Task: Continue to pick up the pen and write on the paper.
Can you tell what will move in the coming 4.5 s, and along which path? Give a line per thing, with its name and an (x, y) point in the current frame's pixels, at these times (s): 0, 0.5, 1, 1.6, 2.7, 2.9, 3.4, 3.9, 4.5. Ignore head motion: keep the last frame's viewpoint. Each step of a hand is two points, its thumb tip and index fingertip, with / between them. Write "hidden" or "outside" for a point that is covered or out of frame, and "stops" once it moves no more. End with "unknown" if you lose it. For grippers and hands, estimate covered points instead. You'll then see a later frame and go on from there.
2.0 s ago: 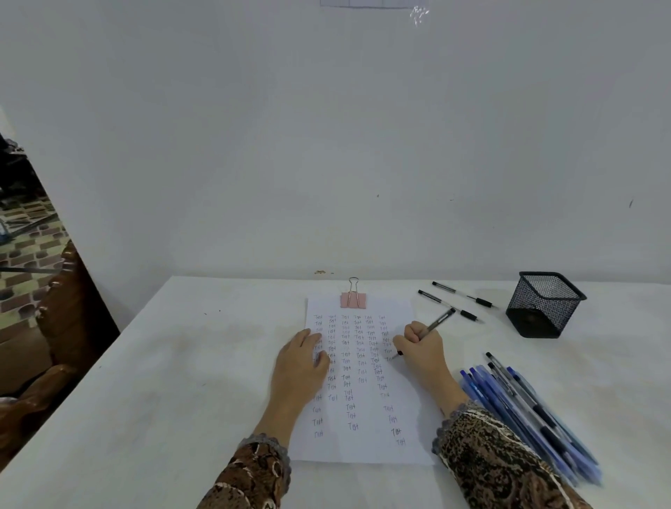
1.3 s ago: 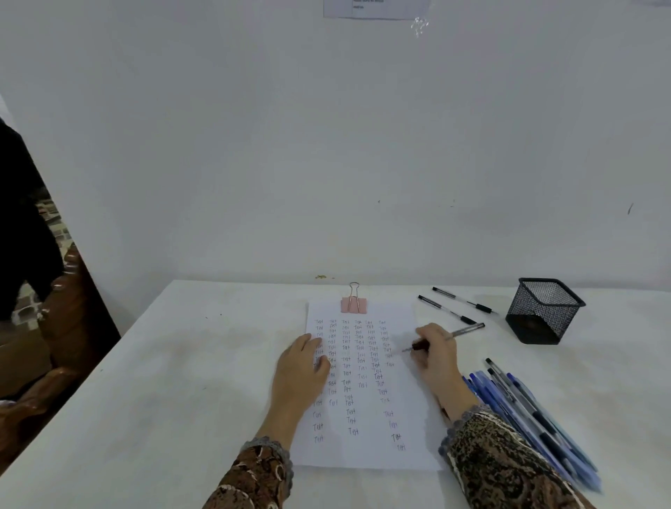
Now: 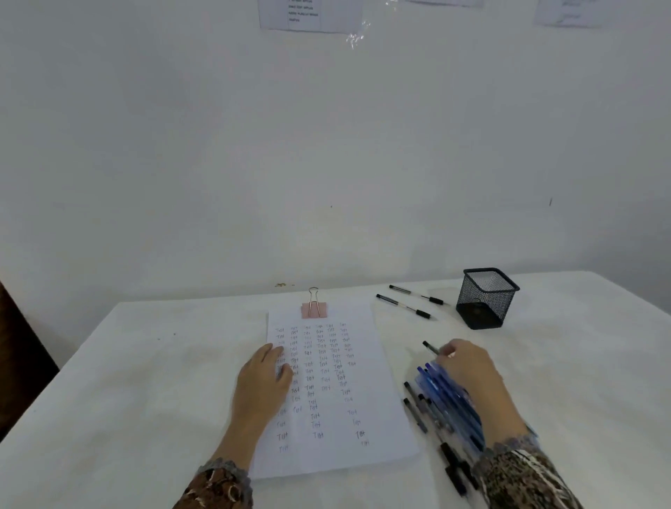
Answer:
black ballpoint pen: (451, 363) (474, 382) stops
black ballpoint pen: (406, 306) (406, 306) (402, 316) (384, 325) (385, 341) stops
right hand: (438, 358)/(438, 357) (444, 310)/(452, 318) (407, 310)/(406, 307) (422, 307)/(393, 330) (361, 356)/(380, 347) (359, 358)/(376, 350) (360, 359)/(375, 352) stops

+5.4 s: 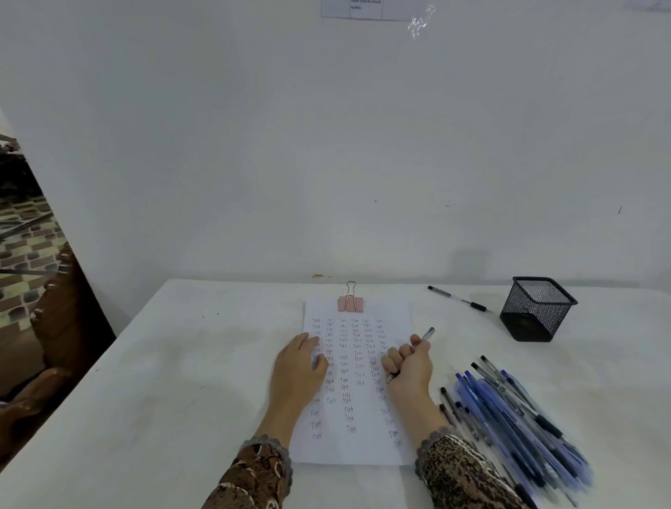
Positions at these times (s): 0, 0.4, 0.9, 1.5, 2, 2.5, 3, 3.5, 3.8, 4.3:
black ballpoint pen: (410, 356) (440, 320) (515, 391) (530, 394) hidden hidden hidden hidden hidden hidden
black ballpoint pen: (460, 299) (460, 299) (460, 299) (460, 299) (460, 297) (449, 306) (435, 276) (422, 352) (422, 342) (432, 352)
right hand: (422, 341)/(410, 342) (441, 319)/(428, 321) (493, 378)/(507, 391) (506, 361)/(517, 375) (464, 303)/(460, 291) (454, 303)/(451, 296) (455, 235)/(435, 268) (440, 310)/(419, 312) (427, 326)/(411, 333) (404, 365)/(426, 360)

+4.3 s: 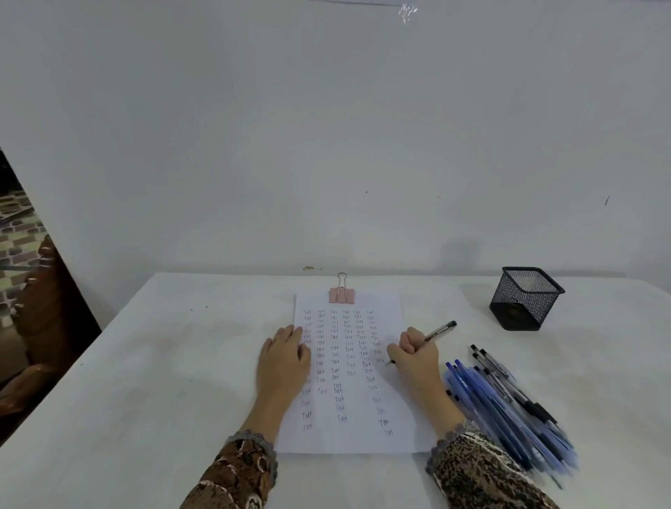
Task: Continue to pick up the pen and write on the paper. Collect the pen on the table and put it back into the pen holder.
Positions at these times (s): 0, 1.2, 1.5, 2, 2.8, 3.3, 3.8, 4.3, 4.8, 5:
black ballpoint pen: (423, 342) (415, 342) (417, 343) (414, 342) (427, 319) (408, 347) (416, 350) (407, 348) (513, 358) (522, 376)
left hand: (300, 338)/(298, 320) (301, 341)/(299, 323) (300, 341)/(298, 323) (300, 342)/(299, 323) (302, 343)/(300, 325) (302, 341)/(301, 323) (301, 342)/(300, 323) (291, 344)/(290, 325) (341, 383)/(335, 369) (439, 412)/(439, 407)
right hand: (395, 356)/(416, 350) (390, 355)/(409, 354) (392, 355)/(411, 354) (391, 355)/(410, 354) (431, 299)/(417, 302) (420, 334)/(409, 336) (405, 355)/(408, 358) (399, 355)/(404, 358) (494, 361)/(501, 360) (502, 368)/(507, 372)

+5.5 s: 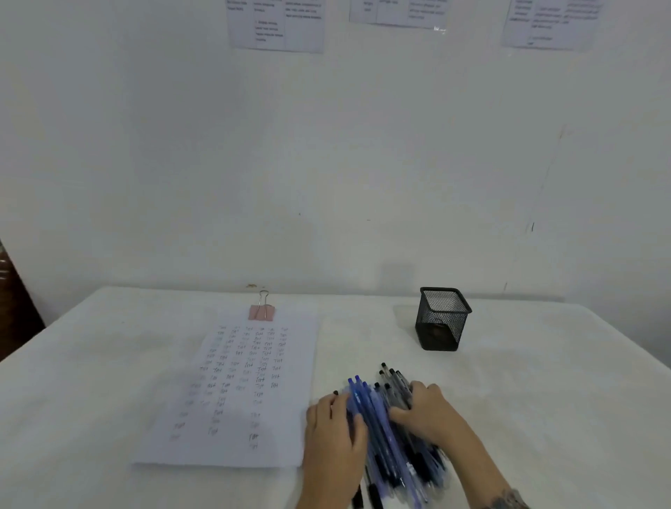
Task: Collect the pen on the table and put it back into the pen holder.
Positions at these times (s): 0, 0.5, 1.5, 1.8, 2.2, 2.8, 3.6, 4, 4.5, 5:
black mesh pen holder: (441, 319) (441, 319) (442, 319) (433, 315) (367, 320) (359, 325) stops
bunch of mostly black pens: (414, 422) (416, 422) (409, 386) (409, 386) (409, 386) (410, 404) (415, 406) (431, 378) (429, 376) (443, 309)
bunch of mostly blue pens: (379, 441) (381, 439) (362, 412) stops
left hand: (359, 413)/(353, 385) (374, 412)/(359, 373) (424, 330)/(410, 303) (425, 321)/(412, 293) (357, 328)/(353, 298) (354, 343)/(351, 307) (354, 346)/(350, 312) (355, 345)/(351, 312) (373, 342)/(356, 311) (375, 343)/(359, 313)
right hand: (387, 406)/(409, 395) (381, 412)/(406, 396) (440, 334)/(463, 320) (431, 329)/(442, 305) (371, 333)/(376, 302) (390, 413)/(415, 385) (389, 396)/(407, 386) (408, 374)/(412, 357) (404, 375)/(411, 362) (412, 300)/(417, 298)

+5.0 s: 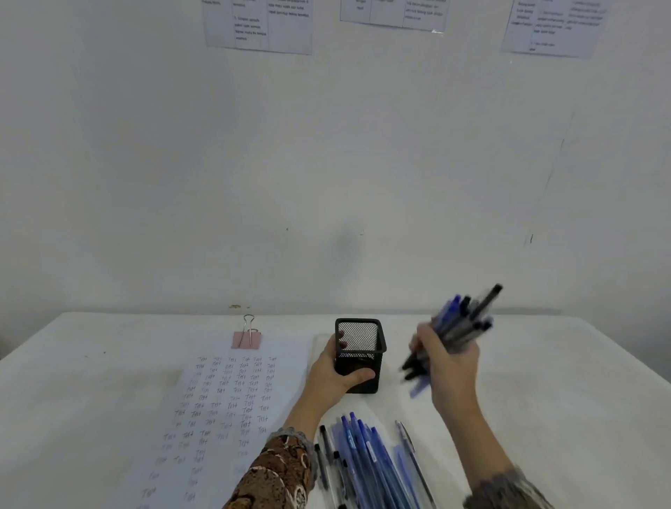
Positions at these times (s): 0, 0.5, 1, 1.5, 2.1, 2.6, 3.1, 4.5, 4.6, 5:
bunch of mostly black pens: (450, 339) (378, 310) (359, 334) stops
bunch of mostly blue pens: (369, 466) (369, 466) (369, 466) (369, 466) (369, 466) (360, 482) (365, 474) (379, 461) (382, 461) (406, 408)
right hand: (416, 330)/(424, 330) (356, 303)/(373, 292) (353, 307)/(367, 290) (340, 311)/(352, 288) (313, 497)/(385, 418) (316, 505)/(383, 430) (323, 478)/(372, 415) (362, 448)/(373, 422) (361, 448)/(374, 424) (382, 410)/(387, 366)

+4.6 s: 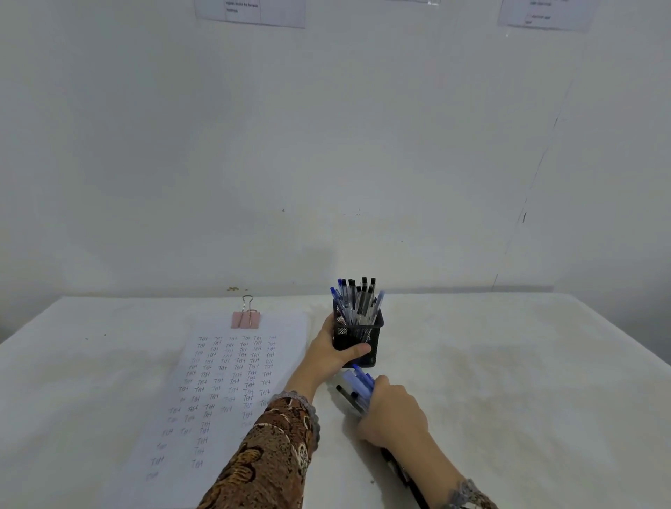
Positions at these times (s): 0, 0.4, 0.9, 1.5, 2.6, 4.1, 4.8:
bunch of mostly blue pens: (381, 426) (404, 374) (405, 380) (422, 301) (362, 286) (353, 307) (358, 310)
left hand: (370, 349)/(351, 317) (374, 346)/(350, 316) (371, 348)/(350, 317) (375, 348)/(351, 314) (373, 346)/(349, 310) (373, 343)/(349, 307) (344, 279)/(352, 267)
right hand: (360, 416)/(373, 394) (380, 378)/(385, 338) (374, 386)/(393, 352) (387, 300)/(399, 294) (341, 291)/(362, 268) (367, 268)/(354, 264) (359, 279)/(344, 267)

